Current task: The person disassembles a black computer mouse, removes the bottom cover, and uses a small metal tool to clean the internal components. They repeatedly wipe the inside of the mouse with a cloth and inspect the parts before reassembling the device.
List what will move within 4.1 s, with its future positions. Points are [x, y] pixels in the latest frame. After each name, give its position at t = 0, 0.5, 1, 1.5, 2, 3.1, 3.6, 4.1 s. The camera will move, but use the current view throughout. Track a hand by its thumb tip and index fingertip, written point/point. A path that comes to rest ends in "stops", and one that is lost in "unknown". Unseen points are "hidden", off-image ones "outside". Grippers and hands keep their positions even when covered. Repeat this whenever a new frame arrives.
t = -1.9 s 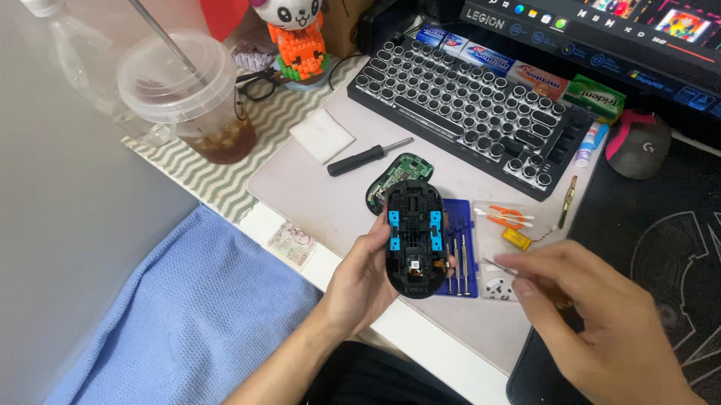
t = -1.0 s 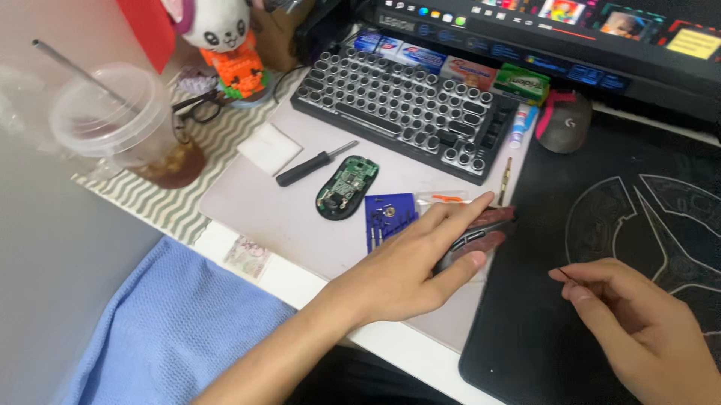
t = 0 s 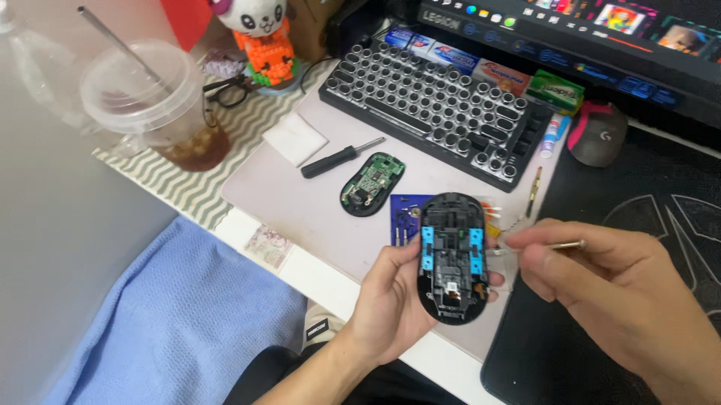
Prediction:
black and maroon mouse top shell: [453, 258] [450, 266] [450, 268] [455, 270] [459, 278] [464, 290] [457, 294] [455, 286]
thin silver precision screwdriver: [539, 247] [465, 250] [457, 250] hidden hidden hidden hidden hidden
left hand: [421, 239]/[479, 225] [420, 243]/[473, 236] [422, 245]/[471, 243] [420, 248]/[462, 231] [412, 247]/[467, 242] [411, 254]/[473, 243] [405, 246]/[449, 272] [404, 242]/[470, 252]
right hand: [534, 255]/[507, 238] [448, 261]/[453, 256] [444, 258]/[447, 261] [446, 275]/[454, 271] [481, 276]/[464, 282] [492, 281]/[474, 294] [467, 272]/[455, 290] [490, 260]/[453, 281]

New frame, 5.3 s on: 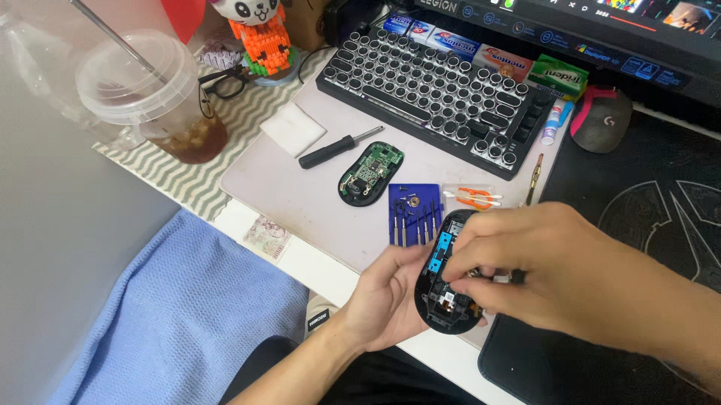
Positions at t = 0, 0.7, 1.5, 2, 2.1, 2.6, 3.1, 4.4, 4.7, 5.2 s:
black and maroon mouse top shell: [451, 272] [454, 276] [457, 262] [455, 264] [454, 264] [453, 267] [458, 307] [442, 329] [442, 327] [449, 301]
thin silver precision screwdriver: [484, 277] [449, 261] hidden hidden hidden hidden hidden hidden hidden hidden
left hand: [430, 245]/[481, 255] [433, 251]/[489, 266] [430, 239]/[463, 220] [430, 239]/[477, 234] [430, 234]/[474, 239] [436, 246]/[457, 258] [438, 250]/[502, 283] [421, 228]/[494, 302] [421, 227]/[494, 302] [413, 226]/[484, 264]
right hand: [461, 289]/[449, 286] [442, 273]/[440, 278] [432, 289]/[464, 274] [436, 282]/[478, 284] [476, 278]/[473, 286] [484, 277]/[479, 289] [488, 312]/[484, 317] [507, 324]/[415, 323] [467, 343]/[414, 328] [490, 282]/[475, 281]

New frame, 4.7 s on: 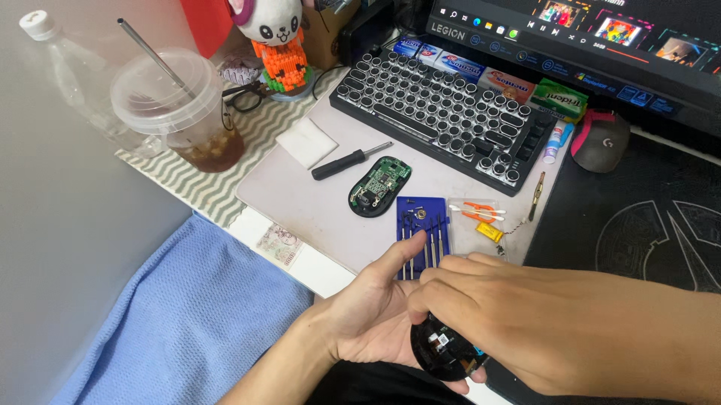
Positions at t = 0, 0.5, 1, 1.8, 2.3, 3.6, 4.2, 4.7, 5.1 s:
black and maroon mouse top shell: [448, 334] [455, 309] [410, 243] [404, 236] [424, 248] [475, 287] [484, 283] [474, 282] [481, 285]
thin silver precision screwdriver: hidden hidden [510, 280] [543, 281] [562, 282] hidden hidden hidden hidden
left hand: [429, 238]/[497, 311] [422, 237]/[488, 275] [393, 210]/[437, 215] [385, 206]/[431, 215] [403, 221]/[441, 215] [445, 261]/[482, 245] [459, 273]/[479, 239] [443, 265]/[469, 239] [455, 269]/[479, 244]
right hand: [473, 348]/[422, 333] [494, 292]/[480, 290] [529, 298]/[499, 262] [523, 330]/[484, 282] [560, 301]/[547, 268] [493, 285]/[486, 274] [490, 277]/[493, 277] [509, 266]/[514, 261] [498, 267]/[503, 262]

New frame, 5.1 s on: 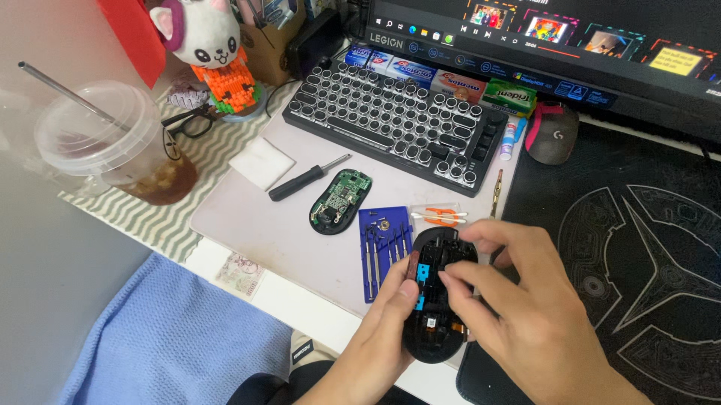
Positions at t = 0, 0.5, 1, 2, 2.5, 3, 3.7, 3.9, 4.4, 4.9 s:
black and maroon mouse top shell: [438, 294] [439, 296] [430, 283] [454, 267] [454, 271] [454, 276] [464, 284] [469, 286] [468, 326] [447, 296]
maroon mouse button cover: hidden hidden hidden [472, 241] [471, 247] [472, 252] [481, 260] [489, 264] hidden hidden
left hand: [412, 280]/[437, 250] [408, 279]/[435, 254] [414, 280]/[421, 234] [469, 306]/[438, 249] [469, 307]/[445, 265] [464, 307]/[445, 270] [466, 318]/[456, 284] [481, 326]/[459, 268] [471, 338]/[467, 290] [457, 304]/[459, 270]
right hand: [452, 274]/[455, 269] [451, 281]/[461, 271] [453, 278]/[467, 264] [511, 265]/[492, 267] [503, 282]/[507, 258] [479, 301]/[523, 249] [494, 297]/[551, 250] [518, 291]/[520, 256] [525, 321]/[510, 295] [521, 303]/[496, 288]

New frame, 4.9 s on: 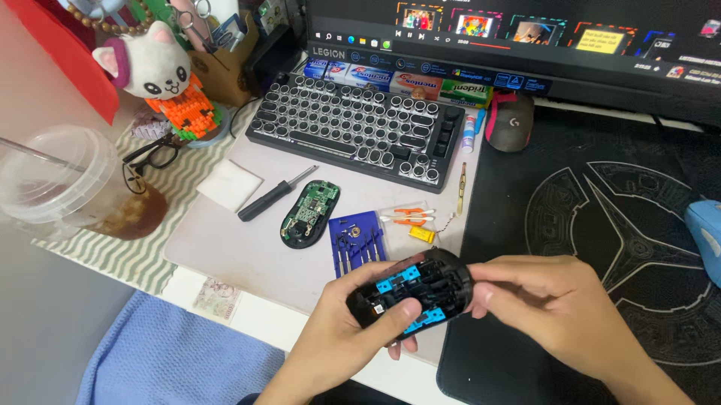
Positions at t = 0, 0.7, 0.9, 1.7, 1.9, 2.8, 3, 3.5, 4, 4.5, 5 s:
black and maroon mouse top shell: [410, 296] [419, 305] [420, 305] [427, 302] [419, 297] [393, 287] [395, 288] [410, 302] [408, 321] [414, 329] [415, 328]
maroon mouse button cover: hidden hidden hidden [493, 287] [486, 278] [530, 218] [521, 228] stops
left hand: [416, 303]/[420, 268] [416, 329]/[431, 274] [422, 353]/[433, 280] [391, 293]/[429, 266] [387, 285]/[428, 260] [347, 254]/[409, 255] [363, 261]/[407, 255] [383, 278]/[421, 268] [372, 278]/[423, 298] [380, 282]/[414, 311] [381, 286]/[408, 308]
right hand: [480, 294]/[457, 282] [487, 290]/[466, 264] [484, 291]/[462, 270] [496, 284]/[487, 238] [497, 282]/[489, 242] [554, 234]/[557, 236] [550, 250]/[545, 239] [491, 269]/[468, 253] [468, 301]/[453, 314] [477, 305]/[460, 313] [480, 318]/[471, 310]

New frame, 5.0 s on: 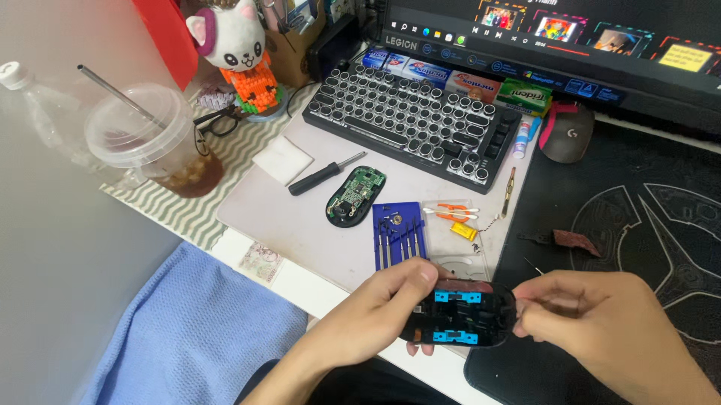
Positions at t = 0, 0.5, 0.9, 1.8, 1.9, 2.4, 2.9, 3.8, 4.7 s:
black and maroon mouse top shell: [456, 315] [457, 300] [458, 320] [474, 340] [484, 347] [477, 332] [470, 339] [465, 328] [452, 266]
thin silver precision screwdriver: [537, 269] [537, 269] [537, 269] [537, 269] [537, 269] [537, 269] [537, 269] [537, 269] [591, 267]
left hand: [433, 268]/[453, 294] [448, 332]/[459, 289] [450, 340]/[473, 286] [457, 348]/[478, 313] [452, 330]/[481, 311] [436, 266]/[489, 305] [433, 266]/[474, 314] [440, 265]/[494, 297] [412, 249]/[469, 236]
right hand: [522, 316]/[511, 309] [530, 316]/[521, 294] [516, 352]/[502, 307] [518, 402]/[486, 323] [527, 381]/[495, 318] [531, 308]/[491, 295] [538, 317]/[484, 307] [549, 315]/[517, 299] [605, 282]/[591, 260]

